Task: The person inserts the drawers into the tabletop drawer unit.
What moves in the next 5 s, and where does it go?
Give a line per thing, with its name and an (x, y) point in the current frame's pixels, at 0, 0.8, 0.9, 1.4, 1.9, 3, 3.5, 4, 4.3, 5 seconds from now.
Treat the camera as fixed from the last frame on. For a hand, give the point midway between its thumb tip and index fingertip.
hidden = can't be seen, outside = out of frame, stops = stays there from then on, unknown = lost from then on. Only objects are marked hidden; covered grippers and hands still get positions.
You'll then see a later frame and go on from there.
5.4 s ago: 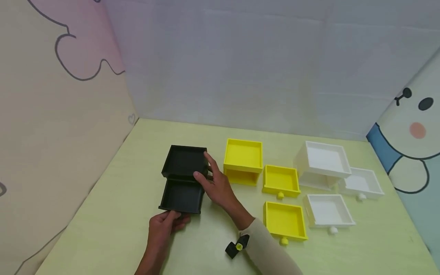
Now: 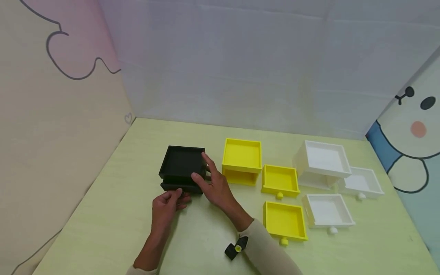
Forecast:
left hand: (182, 190) (183, 188) (183, 188) (183, 187) (183, 187) (183, 187) (182, 187) (181, 189) (173, 193) (203, 177)
right hand: (197, 164) (197, 164) (197, 164) (197, 164) (198, 164) (198, 164) (197, 165) (199, 166) (203, 168) (214, 184)

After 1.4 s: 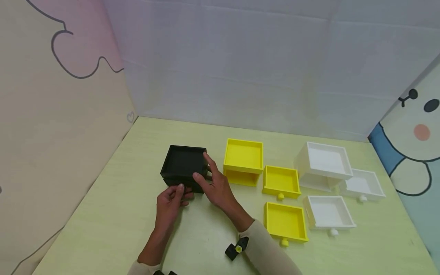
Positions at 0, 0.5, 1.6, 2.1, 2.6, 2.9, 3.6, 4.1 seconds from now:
left hand: (185, 187) (184, 186) (184, 186) (183, 186) (182, 188) (174, 192) (205, 177) (231, 161)
right hand: (199, 164) (199, 163) (199, 164) (199, 165) (201, 165) (204, 168) (215, 184) (226, 194)

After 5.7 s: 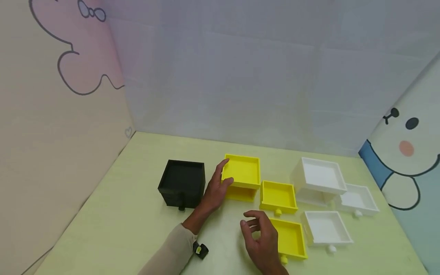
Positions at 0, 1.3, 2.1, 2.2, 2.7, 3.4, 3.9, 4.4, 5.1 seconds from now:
right hand: (243, 218) (275, 228) (286, 239) (287, 241) (288, 249) (292, 257) (286, 260) (283, 260) unknown

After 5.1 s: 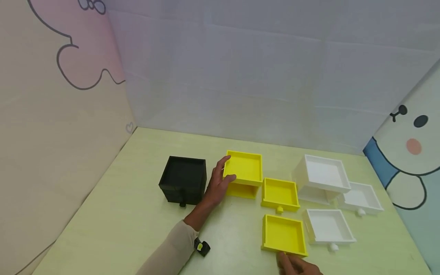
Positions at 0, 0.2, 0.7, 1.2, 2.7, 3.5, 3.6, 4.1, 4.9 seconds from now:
yellow drawer with knob: (284, 236) (283, 236) (282, 235) (277, 232) (266, 231) (259, 229) (259, 229) (250, 225) (242, 214)

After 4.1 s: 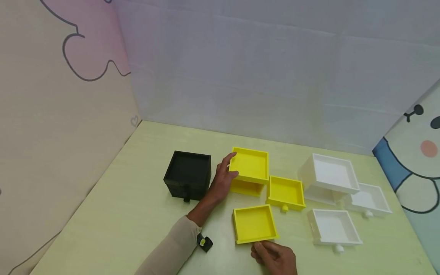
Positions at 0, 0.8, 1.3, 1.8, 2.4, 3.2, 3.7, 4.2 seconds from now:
yellow drawer with knob: (254, 224) (247, 212) (245, 205) (246, 202) (245, 198) stops
right hand: (253, 244) (245, 232) (243, 224) (243, 220) (241, 215) (239, 217) stops

